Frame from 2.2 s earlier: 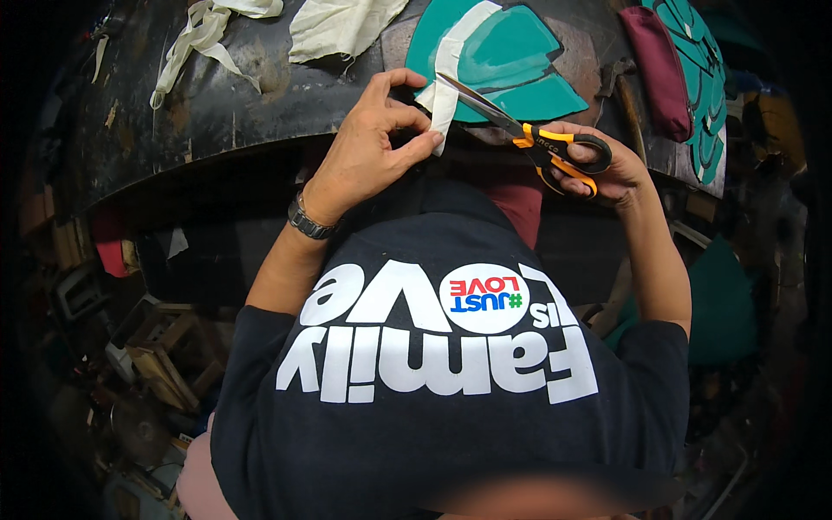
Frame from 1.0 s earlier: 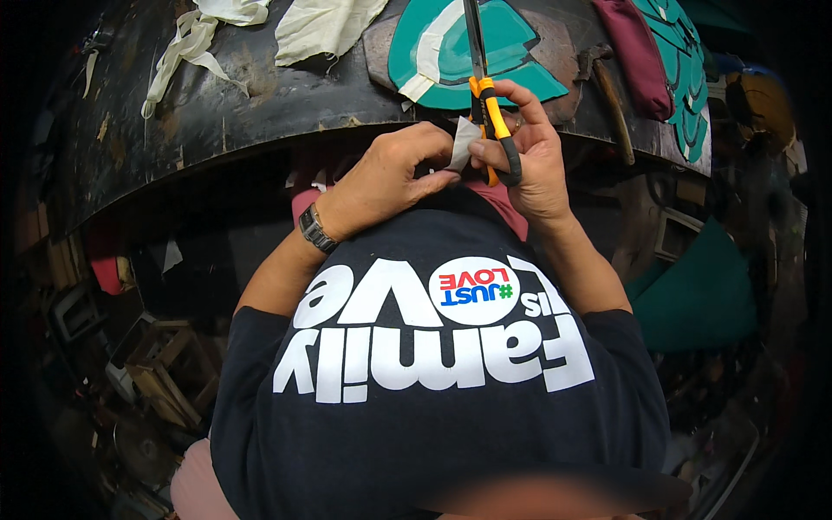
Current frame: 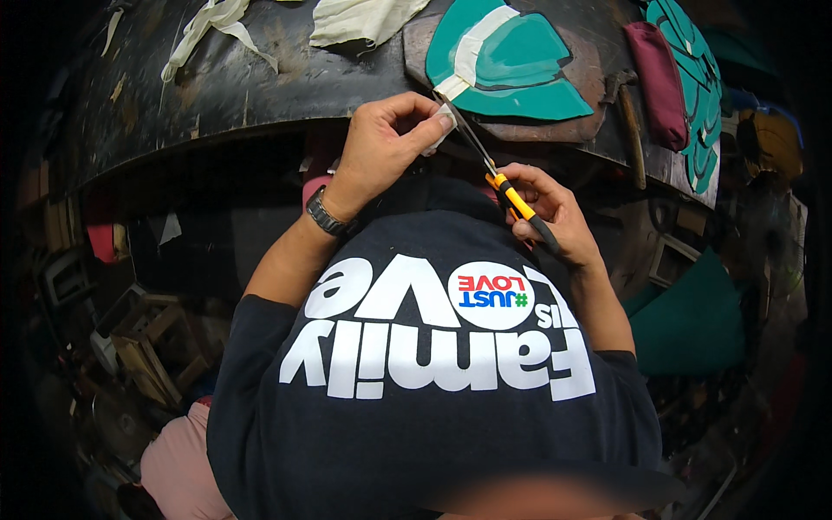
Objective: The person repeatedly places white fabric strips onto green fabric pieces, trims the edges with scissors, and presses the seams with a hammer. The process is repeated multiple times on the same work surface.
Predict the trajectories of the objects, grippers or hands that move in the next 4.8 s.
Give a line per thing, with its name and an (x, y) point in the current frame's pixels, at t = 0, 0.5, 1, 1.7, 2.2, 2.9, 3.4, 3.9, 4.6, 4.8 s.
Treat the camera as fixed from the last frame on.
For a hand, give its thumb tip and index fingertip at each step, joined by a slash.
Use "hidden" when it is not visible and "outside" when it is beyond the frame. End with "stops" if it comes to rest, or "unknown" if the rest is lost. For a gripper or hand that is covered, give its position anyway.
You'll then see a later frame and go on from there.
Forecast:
orange and black scissors: (498, 179) (520, 138) (565, 7) (585, 27) stops
green fabric shoe upper: (504, 62) (504, 62) (504, 62) (504, 62) (504, 62) (504, 62) (504, 62) (515, 61) stops
white fabric strip: (439, 127) (428, 136) (534, 73) (515, 88) (510, 90) (516, 91) (509, 92) (515, 79) stops
left hand: (447, 119)/(446, 120) (438, 122)/(438, 120) (558, 70)/(563, 33) (548, 71)/(543, 28) (548, 69)/(543, 26) (550, 67)/(545, 36) (545, 83)/(540, 40) (505, 87)/(508, 53) (502, 83)/(510, 53) (500, 85)/(507, 60)
right hand: (507, 234)/(499, 171) (538, 182)/(526, 138) (578, 17)/(578, 13) (567, 90)/(565, 71) (561, 97)/(558, 71) (570, 95)/(572, 64) (563, 102)/(553, 71) (562, 104)/(550, 72) (538, 102)/(535, 78) (536, 101)/(528, 79)

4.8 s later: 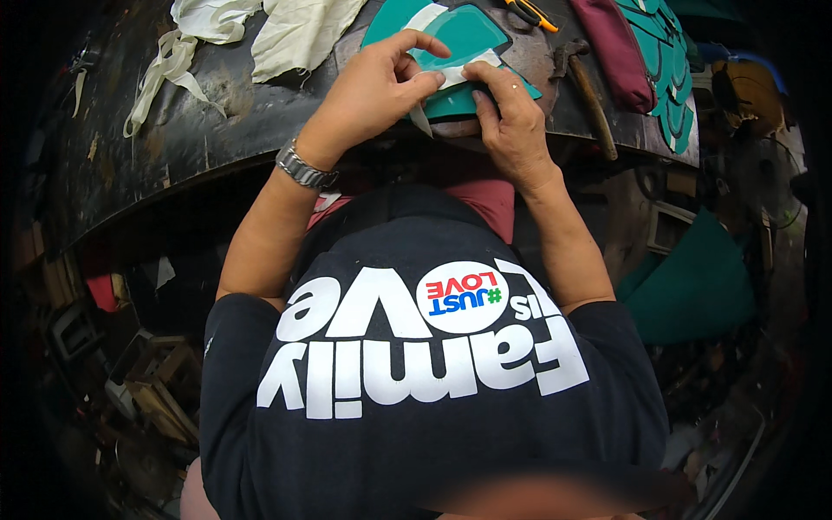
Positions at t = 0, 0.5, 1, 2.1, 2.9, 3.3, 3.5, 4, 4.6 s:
orange and black scissors: (520, 8) (520, 8) (520, 8) (520, 8) (520, 8) (520, 8) outside outside (469, 155)
white fabric strip: (450, 75) (425, 84) (422, 86) (415, 82) (397, 81) (401, 83) (394, 81) stops
left hand: (438, 84)/(443, 56) (403, 87)/(406, 69) (405, 88)/(385, 88) (399, 79)/(380, 73) (407, 82)/(383, 75) (402, 81)/(382, 76) (396, 82)/(380, 71) (390, 92)/(396, 63) (382, 90)/(395, 62)
right hand: (482, 91)/(468, 71) (477, 97)/(461, 78) (470, 107)/(450, 83) (444, 112)/(434, 81) (413, 132)/(413, 78) (420, 120)/(417, 78) outside (546, 28)/outside (523, 166)/(464, 164)

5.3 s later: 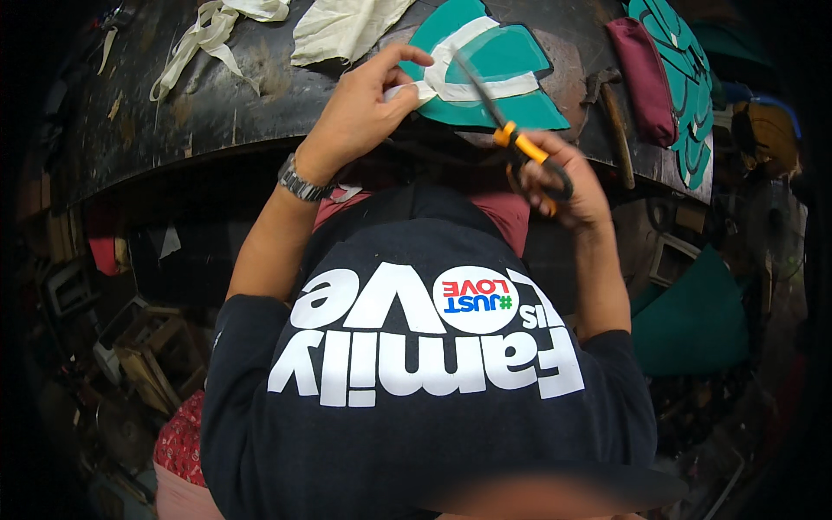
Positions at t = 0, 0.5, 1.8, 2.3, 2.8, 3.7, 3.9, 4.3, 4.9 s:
orange and black scissors: (506, 133) outside stops
wooden-handled hammer: (614, 117) (614, 117) (484, 96) (540, 91) (587, 90) (501, 36) (524, 13) (601, 63) (609, 95)
green fabric shoe upper: (487, 70) (482, 67) (478, 58) (486, 68) (490, 71) (470, 64) (478, 68) (485, 68) (488, 63)
white fabric strip: (406, 92) (392, 108) (411, 100) (408, 104) (408, 99) (391, 109) (388, 111) (380, 117) (402, 82)
left hand: (412, 91)/(423, 67) (409, 94)/(402, 65) (422, 101)/(418, 76) (419, 104)/(416, 78) (419, 105)/(415, 80) (420, 105)/(416, 79) (421, 106)/(416, 79) (413, 114)/(408, 83) (396, 73)/(398, 51)
right hand: (525, 160)/(514, 131) (544, 14)/(548, 5) (494, 113)/(488, 79) (537, 114)/(542, 84) (581, 109)/(590, 90) (502, 57)/(508, 26) (515, 45)/(522, 18) (592, 80)/(601, 57) (516, 64)/(523, 10)

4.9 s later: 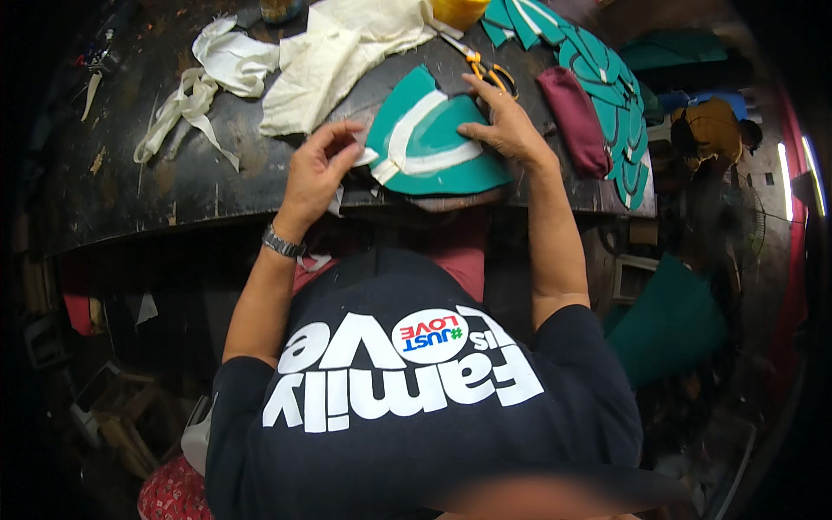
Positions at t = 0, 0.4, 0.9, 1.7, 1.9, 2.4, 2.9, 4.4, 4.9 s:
wooden-handled hammer: (543, 141) (549, 158) stops
green fabric shoe upper: (435, 135) (453, 111) (525, 8) (523, 20) (523, 20) hidden hidden hidden hidden
green fabric shoe upper: hidden hidden hidden (627, 182) (635, 181) (614, 132) (412, 132) (415, 138) (413, 142)
white fabric strip: (363, 157) (365, 152) (351, 153) (342, 150) (344, 149) (390, 172) (398, 172) (402, 168) (419, 165)
left hand: (357, 150)/(358, 129) (359, 158)/(360, 128) (349, 160)/(347, 125) (337, 159)/(336, 127) (339, 156)/(337, 123) (385, 185)/(381, 138) (400, 184)/(388, 147) (379, 181)/(383, 156) (385, 203)/(394, 168)
right hand: (460, 130)/(464, 78) (502, 101)/(497, 85) (553, 20)/(569, 20) (627, 181)/(645, 193) (630, 177)/(640, 190) (632, 155)/(642, 146) (420, 174)/(426, 149) (397, 163)/(404, 165) (424, 156)/(432, 149)

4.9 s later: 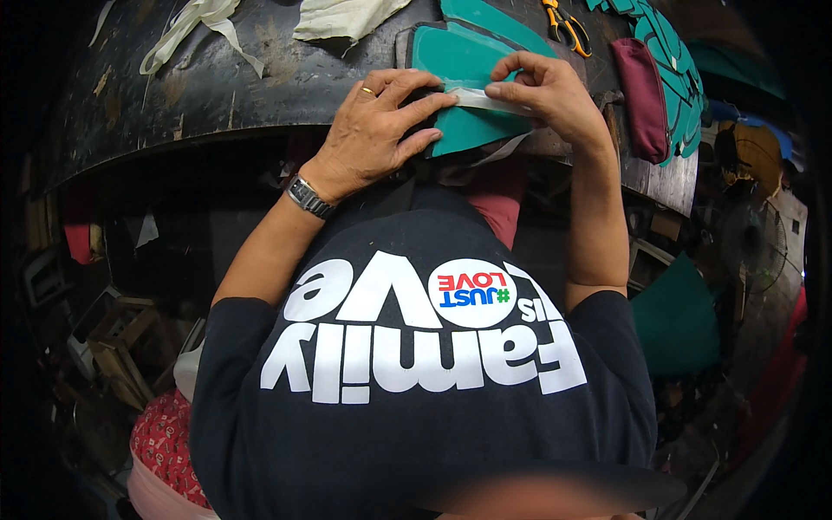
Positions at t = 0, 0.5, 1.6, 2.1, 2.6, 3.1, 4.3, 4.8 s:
white fabric strip: (478, 99) (485, 91) (496, 97) (497, 115) (494, 112) (497, 113) (482, 106) (491, 100)
left hand: (432, 133)/(450, 96) (429, 139)/(453, 99) (471, 173)/(496, 109) (463, 170)/(484, 106) (459, 168)/(503, 118) (467, 157)/(512, 116) (416, 141)/(439, 83) (465, 141)/(486, 130)
right hand: (486, 90)/(494, 85) (511, 89)/(522, 92) (506, 103)/(540, 114) (516, 121)/(540, 133) (517, 123)/(536, 126) (527, 120)/(538, 126) (521, 112)/(537, 123) (524, 120)/(537, 137)

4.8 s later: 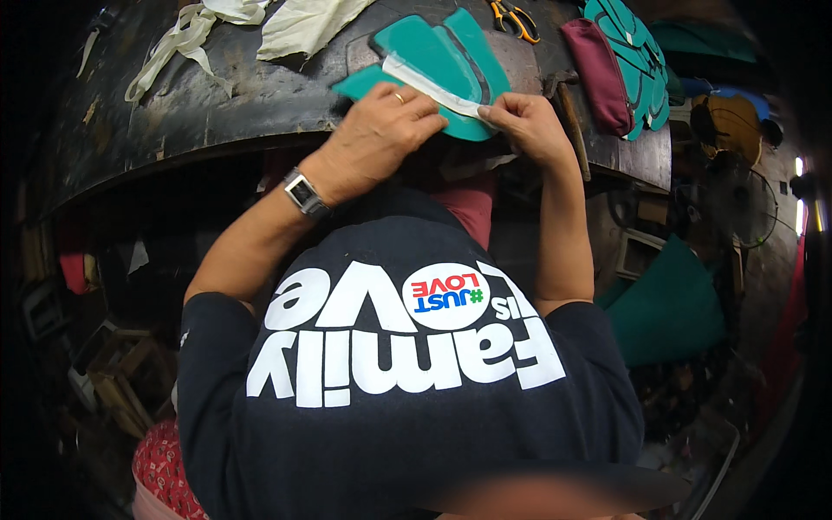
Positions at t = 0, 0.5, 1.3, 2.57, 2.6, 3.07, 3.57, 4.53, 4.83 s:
orange and black scissors: (504, 12) (504, 12) (500, 6) (472, 165) (467, 174) (451, 158) (449, 162) (470, 96) (510, 102)
green fabric shoe upper: (432, 73) (443, 78) (468, 65) (465, 81) (466, 82) (465, 85) (466, 89) (457, 81) (457, 81)
white fabric strip: (449, 99) (398, 106) (426, 109) (413, 88) (413, 89) (409, 91) (409, 96) (437, 161) (452, 164)
left hand: (419, 135)/(439, 122) (372, 52)/(392, 51) (413, 70)/(421, 49) (404, 102)/(398, 92) (404, 101)/(398, 92) (402, 106)/(399, 96) (400, 108)/(397, 98) (452, 151)/(451, 142) (449, 159)/(445, 160)
right hand: (478, 110)/(494, 125) (383, 153)/(387, 152) (519, 25)/(520, 5) (511, 199)/(470, 167) (510, 199)/(467, 172) (485, 175)/(452, 167) (482, 178)/(448, 171) (460, 155)/(475, 94) (491, 154)/(512, 103)

